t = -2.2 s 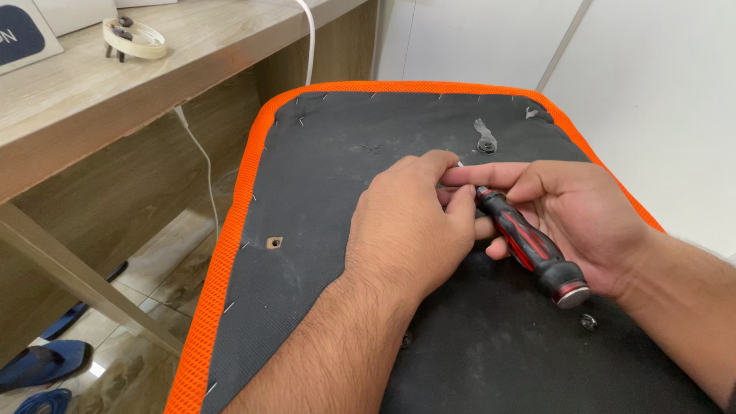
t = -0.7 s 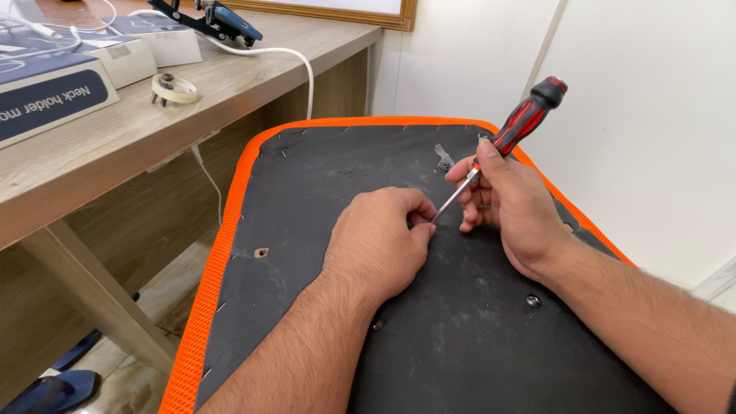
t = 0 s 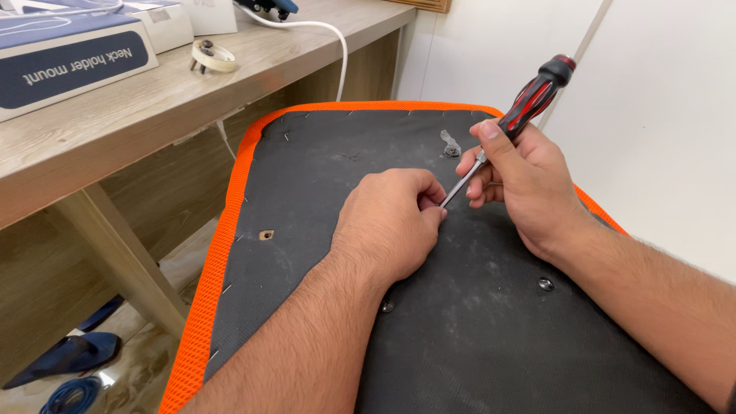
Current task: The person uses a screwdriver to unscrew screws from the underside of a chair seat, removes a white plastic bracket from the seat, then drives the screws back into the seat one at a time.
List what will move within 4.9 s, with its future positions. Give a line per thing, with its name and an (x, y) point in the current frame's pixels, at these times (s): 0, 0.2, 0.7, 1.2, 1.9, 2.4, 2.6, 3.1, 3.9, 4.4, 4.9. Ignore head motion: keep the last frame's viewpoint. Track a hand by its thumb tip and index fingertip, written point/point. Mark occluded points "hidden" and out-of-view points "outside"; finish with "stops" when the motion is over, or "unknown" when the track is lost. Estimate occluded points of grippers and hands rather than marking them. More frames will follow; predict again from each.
red and black screwdriver: (513, 122) (517, 123) (536, 130) (576, 113) (587, 128) (612, 149) (614, 147) (609, 151) (586, 154) stops
dark metal screw: (546, 284) (546, 284) (546, 284) (546, 284) (546, 284) (538, 265) hidden hidden hidden hidden hidden
left hand: (441, 215)/(439, 207) (444, 220)/(443, 209) (455, 222)/(453, 212) (415, 206)/(409, 180) (461, 224)/(462, 224) (541, 283)/(529, 269) (538, 271)/(528, 268) (540, 268)/(527, 266) (555, 274)/(527, 269) (546, 273)/(534, 266) (544, 272)/(531, 266)
right hand: (491, 123)/(476, 133) (494, 124)/(477, 134) (521, 129)/(496, 137) (550, 111)/(544, 112) (572, 131)/(549, 141) (606, 152)/(574, 156) (609, 151)/(575, 154) (599, 161)/(566, 160) (589, 175)/(536, 188) (602, 174)/(556, 175) (591, 179)/(547, 175)

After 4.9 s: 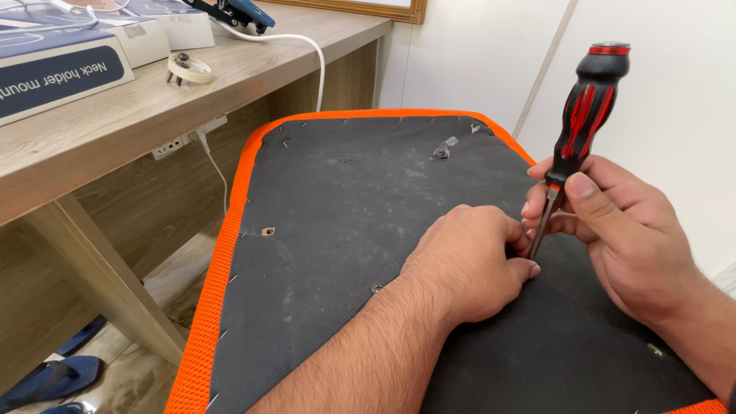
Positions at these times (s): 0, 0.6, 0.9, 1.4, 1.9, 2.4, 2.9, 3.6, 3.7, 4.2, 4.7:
right hand: (578, 178)/(535, 176) (582, 173)/(545, 170) (579, 169)/(537, 170) (577, 173)/(533, 174) (577, 169)/(537, 173) (582, 181)/(538, 166) (581, 181)/(545, 173) (580, 181)/(535, 180) (571, 183)/(543, 176) (568, 185)/(547, 178) (585, 173)/(545, 157)

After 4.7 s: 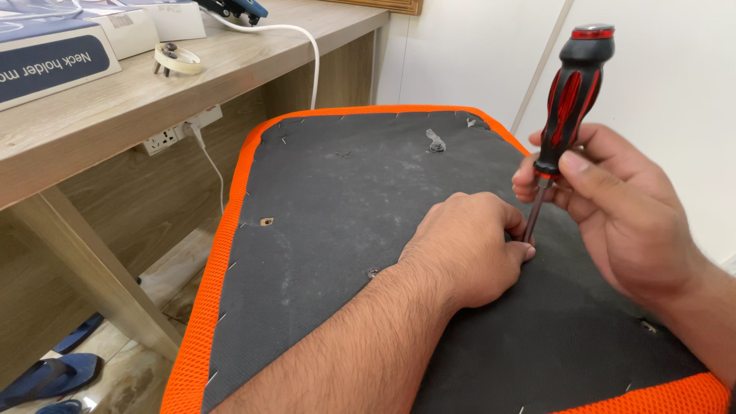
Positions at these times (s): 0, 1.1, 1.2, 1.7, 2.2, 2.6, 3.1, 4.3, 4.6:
red and black screwdriver: (557, 138) (564, 141) (559, 139) (569, 137) (569, 139) (562, 138) (573, 136) stops
left hand: (533, 252)/(519, 254) (526, 250)/(520, 248) (527, 250)/(519, 250) (525, 248)/(517, 248) (525, 249)/(519, 246) (527, 250)/(517, 250) (524, 248)/(518, 248) (548, 218)/(539, 222) (542, 224)/(535, 221)
right hand: (575, 155)/(536, 141) (601, 14)/(576, 80) (602, 18)/(565, 77) outside/(582, 75) (593, 4)/(609, 75) outside/(573, 59) outside/(571, 63) (661, 6)/(581, 88) (539, 143)/(523, 156)

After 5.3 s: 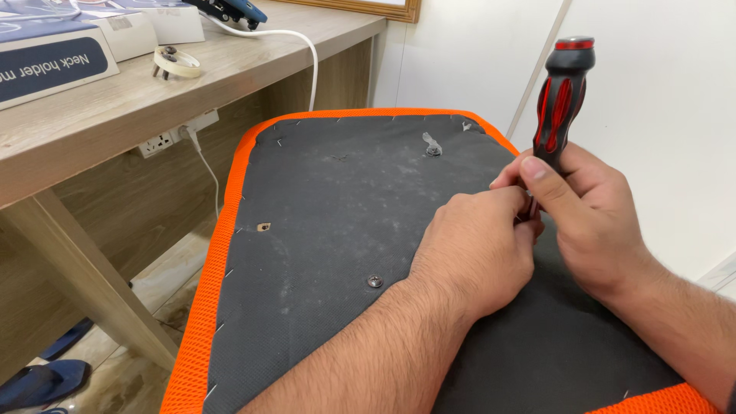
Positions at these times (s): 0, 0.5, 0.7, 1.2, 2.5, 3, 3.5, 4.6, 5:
red and black screwdriver: (550, 144) (539, 145) (531, 151) (662, 123) (543, 162) (537, 157) (525, 156) (488, 234) (488, 234)
white plastic ring bracket with screws: (177, 63) (177, 63) (177, 63) (177, 63) (177, 63) (177, 35) (432, 119) (470, 181) (473, 187)
left hand: (527, 229)/(530, 228) (521, 264)/(514, 237) (520, 268)/(518, 239) (517, 258)/(517, 236) (241, 114)/(192, 66) (222, 100)/(179, 70) (439, 136)/(411, 142) (469, 182)/(462, 198) (474, 189)/(470, 210)
right hand: (529, 164)/(508, 180) (514, 168)/(512, 185) (510, 176)/(503, 180) (634, 122)/(609, 136) (531, 157)/(510, 186) (521, 161)/(506, 190) (510, 168)/(490, 183) (487, 205)/(468, 191) (483, 209)/(475, 206)

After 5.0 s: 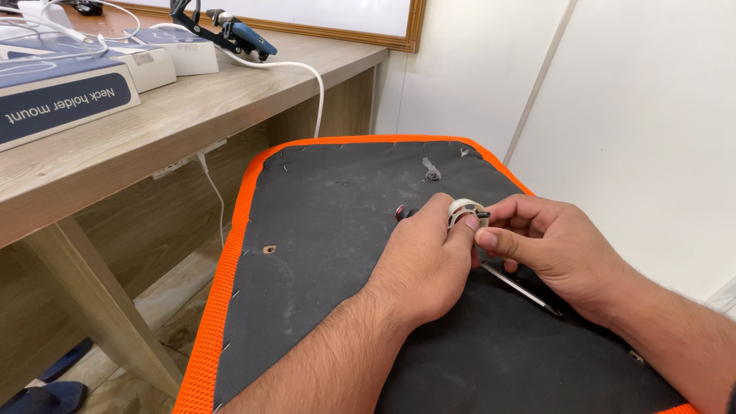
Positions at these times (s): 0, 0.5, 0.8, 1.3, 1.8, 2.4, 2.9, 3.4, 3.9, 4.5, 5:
white plastic ring bracket with screws: (467, 216) (471, 220) (465, 218) (469, 216) (459, 210) (460, 217) (469, 212) (466, 210) (461, 218) (459, 230) (456, 226)
left hand: (469, 216)/(467, 235) (469, 218)/(470, 228) (468, 209)/(467, 227) (471, 216)/(469, 219) (463, 205)/(471, 212) (495, 223)/(463, 216) (480, 214)/(452, 222) (479, 213)/(463, 203) (479, 213)/(449, 223) (501, 223)/(445, 237) (484, 215)/(443, 235)
right hand: (480, 234)/(472, 230) (474, 243)/(478, 239) (482, 236)/(472, 231) (479, 229)/(466, 227) (493, 231)/(465, 225) (491, 220)/(474, 229) (487, 226)/(477, 230) (486, 228)/(474, 230) (487, 223)/(466, 237) (486, 231)/(473, 234) (487, 238)/(468, 236)

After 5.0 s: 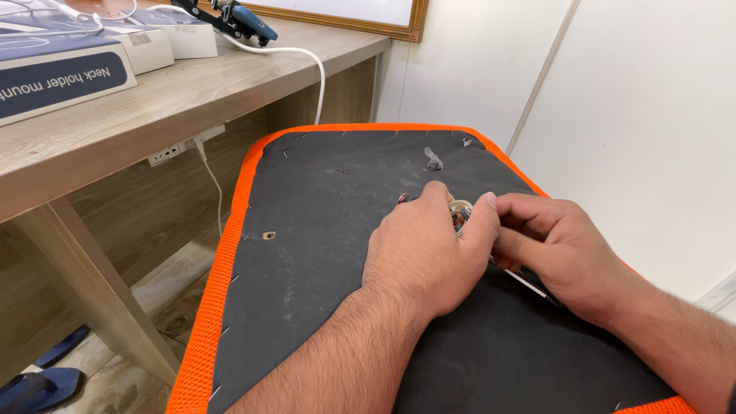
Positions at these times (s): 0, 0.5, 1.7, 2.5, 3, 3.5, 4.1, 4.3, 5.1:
white plastic ring bracket with screws: (461, 216) (464, 219) (446, 213) hidden hidden hidden (474, 217) (447, 210) (457, 211)
left hand: (489, 205)/(446, 226) (490, 209)/(448, 230) (459, 200)/(451, 217) (464, 192)/(463, 222) (471, 195)/(480, 231) (474, 192)/(473, 234) (473, 183)/(469, 229) (483, 191)/(465, 213) (479, 202)/(477, 207)
right hand: (490, 231)/(471, 227) (483, 234)/(479, 222) (484, 228)/(467, 223) (479, 239)/(467, 210) (474, 251)/(471, 224) (471, 246)/(476, 230) (478, 230)/(472, 217) (479, 222)/(469, 218) (482, 223)/(469, 212)

